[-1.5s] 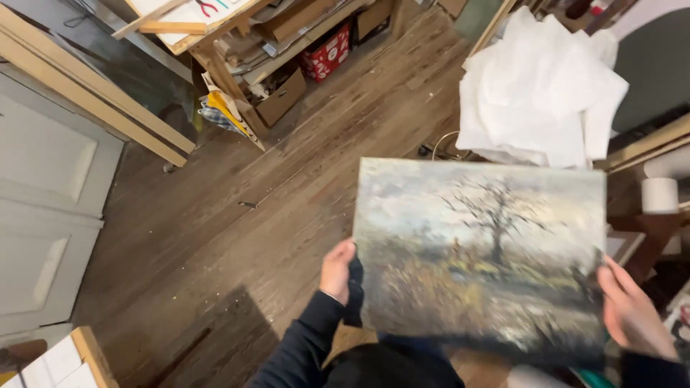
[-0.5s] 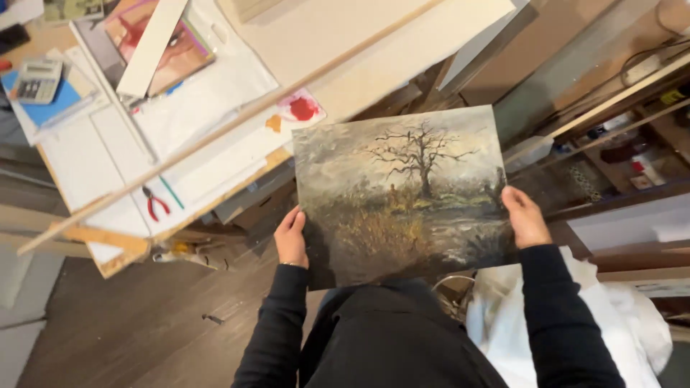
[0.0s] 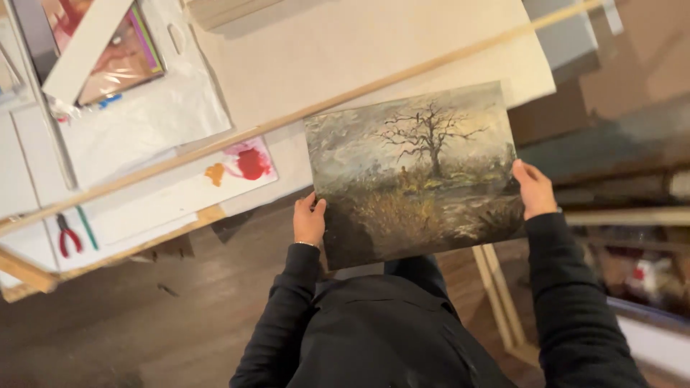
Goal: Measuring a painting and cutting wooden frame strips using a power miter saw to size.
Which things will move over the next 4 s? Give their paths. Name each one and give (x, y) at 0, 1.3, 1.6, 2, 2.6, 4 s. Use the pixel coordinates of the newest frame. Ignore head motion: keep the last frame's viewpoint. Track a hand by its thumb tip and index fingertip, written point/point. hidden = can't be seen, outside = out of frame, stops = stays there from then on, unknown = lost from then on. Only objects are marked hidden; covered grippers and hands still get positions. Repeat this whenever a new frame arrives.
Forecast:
long thin wooden frame strip: (259, 127) (259, 127) (259, 127) (347, 52) (384, 52) (353, 344)
left hand: (322, 198)/(314, 191) (327, 195)/(312, 192) (323, 199)/(313, 194) (298, 116)/(302, 101) (302, 138)/(298, 119) (283, 323)/(293, 308)
right hand: (517, 161)/(515, 160) (521, 174)/(521, 168) (522, 172)/(519, 170) (522, 173)/(517, 173) (524, 170)/(521, 170) (622, 244)/(607, 245)

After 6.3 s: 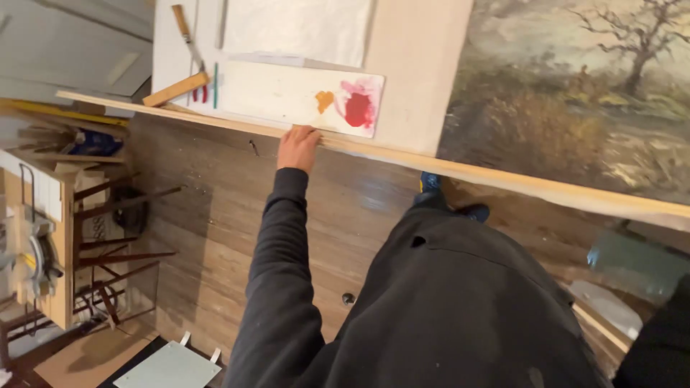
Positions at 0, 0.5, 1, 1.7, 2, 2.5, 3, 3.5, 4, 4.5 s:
long thin wooden frame strip: (350, 145) (351, 144) (357, 142) (365, 148) (374, 148) (410, 151) (404, 151) (402, 152) (420, 152) (411, 150)
left hand: (316, 141)/(318, 137) (316, 141)/(321, 134) (311, 134)/(316, 127) (342, 146)/(349, 141) (400, 164)/(410, 146) (424, 171)/(431, 156) stops

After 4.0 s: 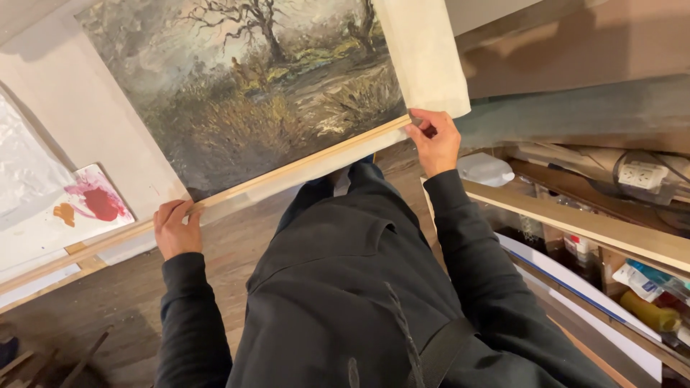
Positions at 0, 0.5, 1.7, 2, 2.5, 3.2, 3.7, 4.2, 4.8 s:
long thin wooden frame strip: (132, 233) (129, 233) (126, 236) (126, 235) (134, 229) (90, 247) (72, 251) (84, 244) (112, 235)
teal pencil: outside outside outside outside outside outside outside (138, 211) (439, 107)
left hand: (199, 213)/(191, 205) (197, 216)/(191, 206) (196, 216)/(188, 205) (188, 217)/(183, 208) (161, 241)/(145, 223) outside outside (132, 230)/(130, 221) (185, 220)/(171, 203)
right hand: (409, 129)/(415, 113) (408, 129)/(412, 115) (411, 130)/(414, 113) (407, 110)/(410, 93) (9, 266)/outside (69, 264)/(69, 256) (48, 273)/(41, 254) (129, 215)/(131, 216) (409, 126)/(420, 106)

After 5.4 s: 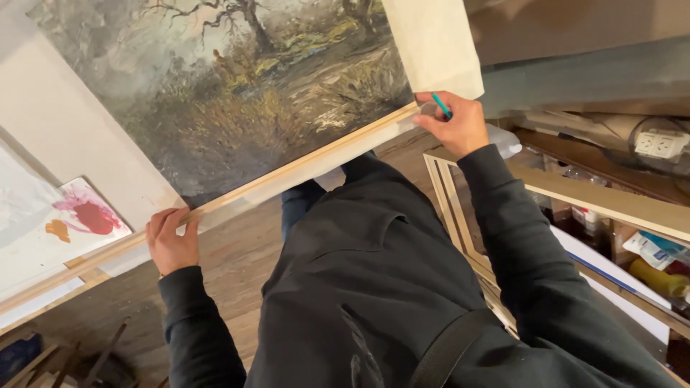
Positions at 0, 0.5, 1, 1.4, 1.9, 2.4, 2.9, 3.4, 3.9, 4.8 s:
teal pencil: (442, 106) (461, 60) (480, 42) (390, 86) (270, 145) (195, 208) (325, 146) (428, 40) (436, 47) (437, 44)
short flat orange-brown wood piece: outside outside outside outside outside (71, 244) (294, 121) (409, 41) (410, 61) (414, 66)
left hand: (196, 221)/(186, 211) (195, 221)/(186, 210) (194, 225)/(170, 214) (98, 263)/(82, 264) outside outside (200, 181)/(184, 135) (200, 223)/(153, 195) (204, 220)/(179, 200) (196, 221)/(182, 217)
right hand: (417, 119)/(421, 96) (460, 80)/(452, 73) (477, 62)/(472, 58) unknown

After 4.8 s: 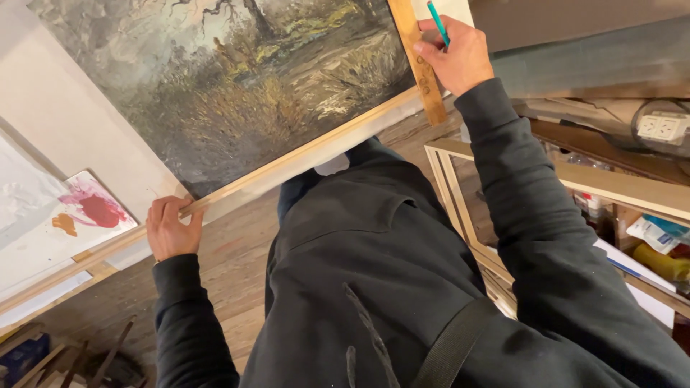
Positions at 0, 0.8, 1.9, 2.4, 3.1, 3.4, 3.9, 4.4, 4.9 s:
teal pencil: (439, 25) (440, 29) (434, 80) (428, 80) (432, 84) (432, 82) (433, 81) (395, 118) (193, 204)
short flat orange-brown wood piece: (416, 48) (410, 47) (410, 47) (408, 45) (410, 45) (409, 43) (409, 41) (403, 82) (403, 82)
right hand: (418, 45)/(425, 27) (418, 47)/(427, 33) (420, 114)/(426, 59) (417, 102)/(428, 55) (416, 101)/(429, 60) (415, 101)/(429, 62) (415, 100)/(429, 61) (392, 104)/(382, 114) (185, 203)/(187, 201)

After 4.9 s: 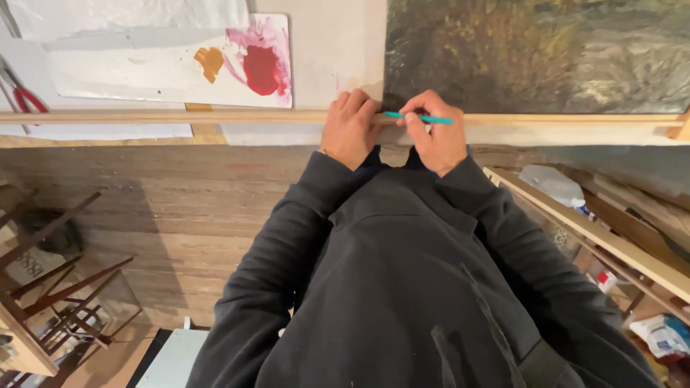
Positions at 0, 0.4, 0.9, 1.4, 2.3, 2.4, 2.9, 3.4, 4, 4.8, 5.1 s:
long thin wooden frame strip: (286, 116) (280, 117) (288, 116) (301, 120) (308, 124) stops
teal pencil: (417, 117) (415, 116) (412, 120) (459, 156) outside outside outside stops
short flat orange-brown wood piece: (682, 127) (682, 127) (682, 127) (682, 127) outside outside outside stops
right hand: (410, 112)/(408, 111) (406, 110)/(406, 111) (404, 115)/(403, 118) (438, 172)/(435, 159) outside outside outside outside outside outside (688, 114)/outside

